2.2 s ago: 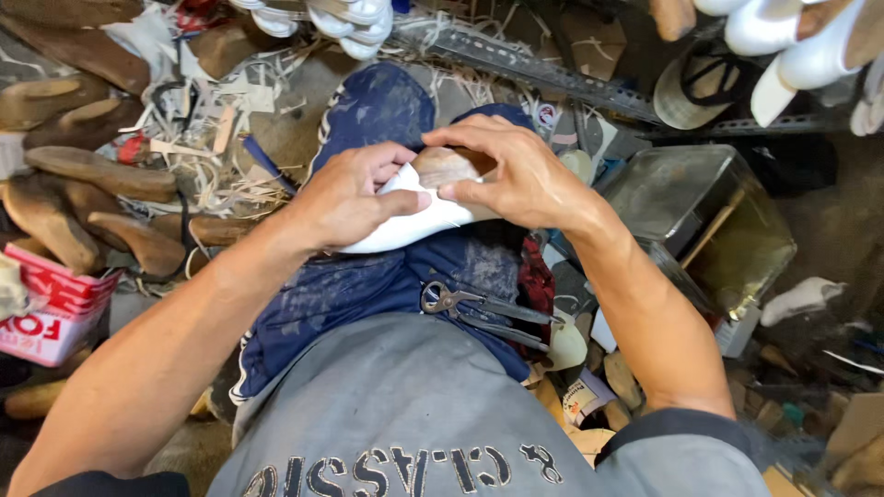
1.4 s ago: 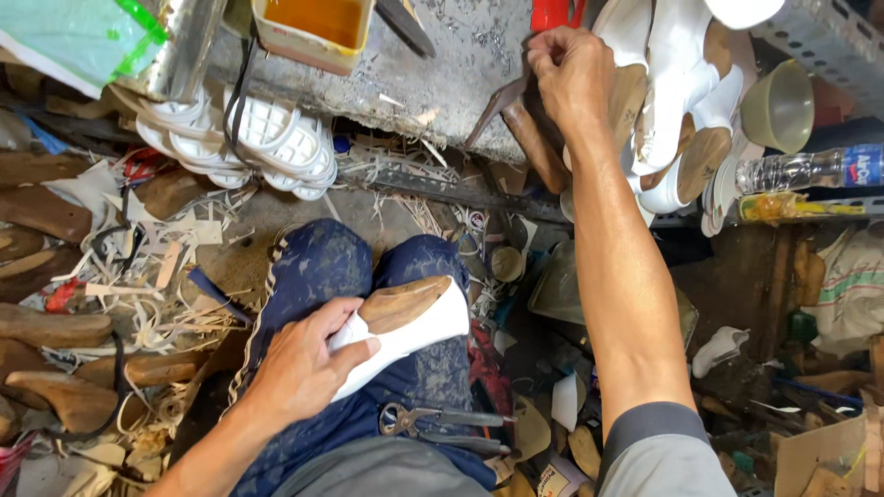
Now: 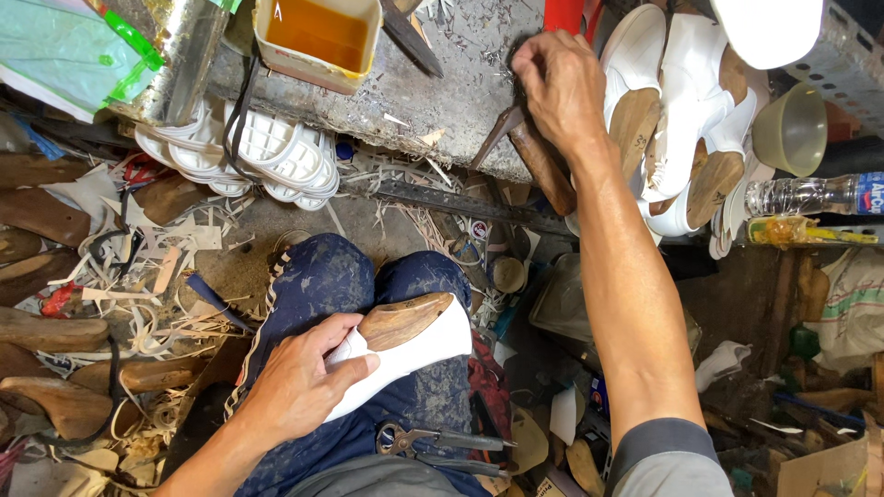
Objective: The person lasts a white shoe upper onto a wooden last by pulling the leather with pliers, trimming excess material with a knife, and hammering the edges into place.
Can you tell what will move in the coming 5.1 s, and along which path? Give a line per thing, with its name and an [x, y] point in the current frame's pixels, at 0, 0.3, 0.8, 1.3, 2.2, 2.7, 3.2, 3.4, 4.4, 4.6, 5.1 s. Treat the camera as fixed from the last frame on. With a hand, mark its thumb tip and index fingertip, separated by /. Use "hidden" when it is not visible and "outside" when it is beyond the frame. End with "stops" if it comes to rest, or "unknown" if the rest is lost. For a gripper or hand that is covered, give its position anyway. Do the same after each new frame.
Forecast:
white shoe upper on wooden last: [398, 344] [399, 344] [400, 344] [399, 345] [399, 354] [403, 357] stops
small metal tack: hidden [500, 74] hidden hidden [402, 381] [399, 384] [402, 395] stops
left hand: [372, 362]/[369, 328] [371, 362]/[371, 329] [374, 361]/[370, 327] [376, 361]/[371, 326] [380, 384]/[373, 336] [385, 384]/[377, 334] [389, 398]/[382, 346] stops
right hand: [523, 59]/[525, 69] [509, 76]/[509, 72] [506, 70]/[509, 71] [547, 54]/[542, 41] [404, 380]/[414, 366] [406, 386]/[416, 380] [409, 394]/[419, 391] stops

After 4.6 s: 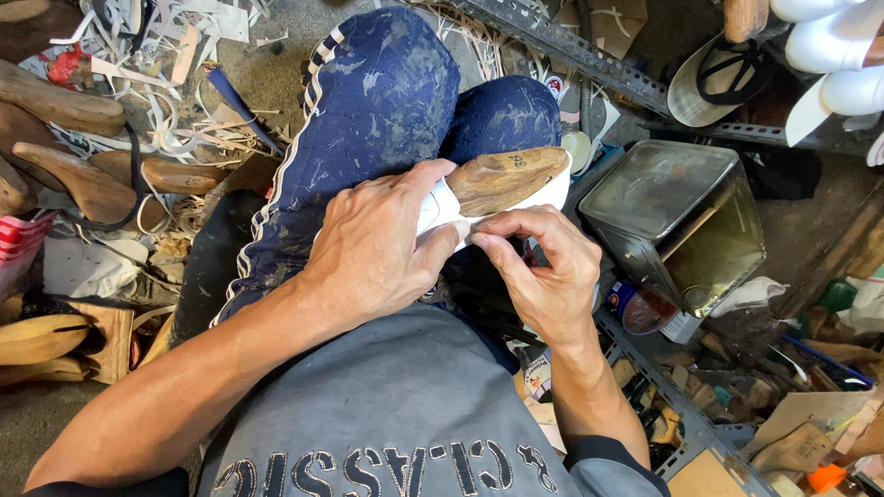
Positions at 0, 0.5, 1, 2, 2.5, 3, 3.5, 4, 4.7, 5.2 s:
white shoe upper on wooden last: [481, 195] [481, 193] [482, 193] [483, 194] [480, 195] [471, 188] [464, 182] [463, 195] [463, 192] [459, 185]
wooden-handled cobbler's hammer: [745, 19] [745, 19] [745, 19] [745, 19] [745, 19] [745, 19] [795, 14] [580, 219] [586, 238] [642, 194]
left hand: [449, 232]/[453, 170] [448, 231]/[452, 172] [451, 232]/[453, 173] [452, 233]/[456, 175] [449, 238]/[455, 178] [443, 196]/[444, 158] [436, 192]/[440, 150] [449, 204]/[442, 152] [439, 197]/[437, 154] [426, 180]/[436, 145]
right hand: [478, 234]/[493, 229] [477, 232]/[492, 228] [479, 232]/[493, 227] [476, 232]/[490, 228] [477, 233]/[489, 228] [705, 56]/[664, 106] [723, 38]/outside [549, 233]/[531, 202] [548, 244]/[524, 221] [591, 191]/[561, 205]

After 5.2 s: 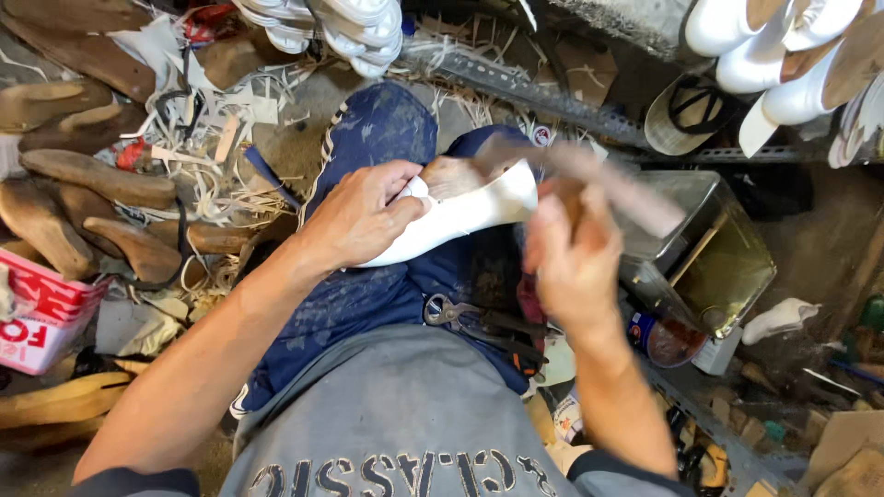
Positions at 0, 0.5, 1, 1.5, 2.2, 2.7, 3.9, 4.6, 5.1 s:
white shoe upper on wooden last: [449, 210] [418, 180] [464, 166] [491, 182] [471, 277] [466, 285] [440, 233] [448, 240] [438, 245]
wooden-handled cobbler's hammer: [573, 186] [618, 102] [672, 2] stops
metal lasting pliers: [477, 323] [477, 323] [477, 323] [460, 309] [489, 302] [482, 305] [468, 323] stops
left hand: [420, 206]/[428, 181] [482, 213]/[488, 124] [506, 113]/[471, 33] [505, 251]/[479, 89] [438, 332]/[359, 282] [461, 336]/[491, 289] [410, 256]/[421, 218] [428, 249]/[419, 242] [419, 259]/[411, 203]
right hand: [548, 196]/[529, 213] outside [603, 145]/[602, 117] [475, 316]/[490, 307] [477, 320]/[470, 323] [474, 332]/[471, 331] [422, 260]/[440, 232] [435, 249]/[447, 243] [430, 255]/[446, 226]

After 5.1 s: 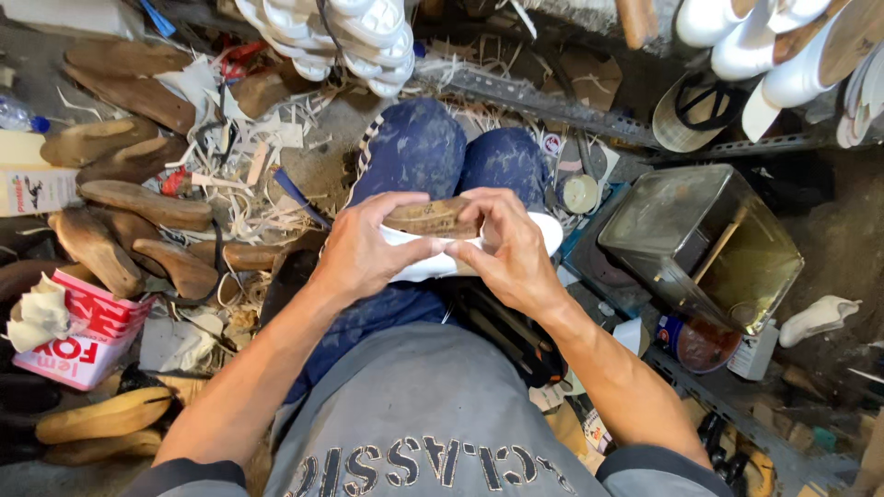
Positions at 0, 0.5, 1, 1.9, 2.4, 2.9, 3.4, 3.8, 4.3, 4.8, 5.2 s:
white shoe upper on wooden last: [456, 236] [459, 226] [465, 203] [462, 203] [455, 195] [468, 191] stops
wooden-handled cobbler's hammer: [637, 21] [637, 21] outside outside outside hidden hidden hidden hidden hidden hidden
small metal tack: hidden hidden hidden outside [574, 101] [464, 222] [464, 226] [464, 228] [463, 228] [462, 219] [456, 210]
left hand: [439, 249]/[429, 199] [437, 229]/[422, 197] [428, 212]/[412, 185] [430, 207]/[413, 183] [439, 196]/[417, 167] [448, 203]/[427, 171] [449, 204]/[426, 177] [448, 205]/[425, 177] [448, 207]/[425, 179] [445, 201]/[424, 174] [441, 193]/[420, 169]
right hand: [449, 247]/[463, 218] [514, 156]/[513, 106] outside outside [589, 93]/[575, 101] [472, 220]/[469, 225] [476, 226]/[475, 230] [474, 229]/[475, 232] [473, 230]/[474, 233] [469, 220]/[470, 228] [624, 4]/outside

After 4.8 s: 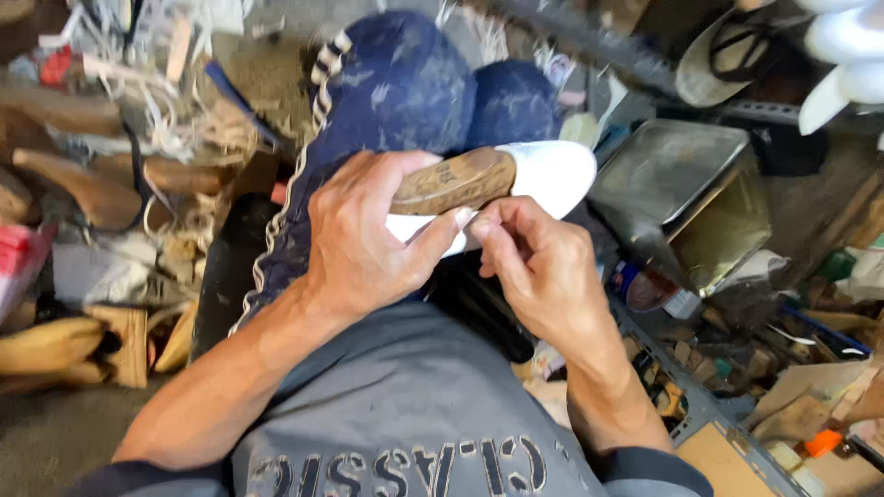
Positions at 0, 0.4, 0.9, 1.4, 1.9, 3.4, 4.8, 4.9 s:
white shoe upper on wooden last: [486, 191] [483, 193] [475, 194] [474, 197] [474, 193] [561, 335] [496, 183] [501, 184]
wooden-handled cobbler's hammer: hidden hidden [761, 160] [588, 303] [561, 291] outside hidden hidden
metal lasting pliers: [471, 290] [471, 290] [471, 290] [471, 290] hidden hidden [477, 265] [479, 264]
left hand: [459, 207]/[434, 165] [454, 194]/[425, 149] [446, 196]/[423, 154] [446, 195]/[420, 152] [440, 190]/[416, 154] [546, 388]/[578, 291] [437, 216]/[456, 175] [444, 220]/[460, 180]
right hand: [482, 225]/[481, 232] outside [783, 163]/[756, 123] [554, 296]/[548, 272] [530, 279]/[517, 263] [613, 225]/[618, 196] [473, 290]/[474, 245] [469, 291]/[460, 266]

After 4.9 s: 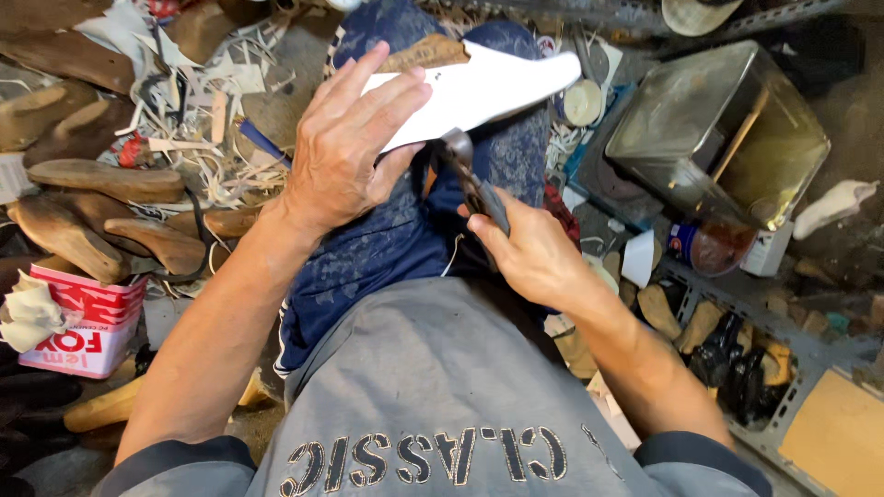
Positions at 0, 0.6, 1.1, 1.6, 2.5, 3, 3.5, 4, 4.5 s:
white shoe upper on wooden last: [463, 86] [475, 74] [484, 65] [489, 87] [493, 80] [502, 80] [503, 86] [504, 80] [506, 88]
metal lasting pliers: [474, 184] [477, 152] [481, 148] [475, 173] [489, 126] [527, 157] [528, 167] [517, 151] [524, 159]
left hand: [423, 136]/[425, 90] [431, 117]/[427, 62] [434, 113]/[435, 53] [435, 138]/[439, 66] [451, 108]/[446, 88] [456, 127]/[467, 39] [459, 126]/[480, 74] [462, 119]/[487, 60] [461, 129]/[488, 70]
right hand: [474, 219]/[465, 204] [478, 197]/[475, 189] [487, 189]/[491, 168] [481, 203]/[488, 203] [494, 169]/[501, 115] [527, 188]/[531, 158] [531, 204]/[538, 192] [530, 178]/[526, 144] [537, 188]/[544, 164]

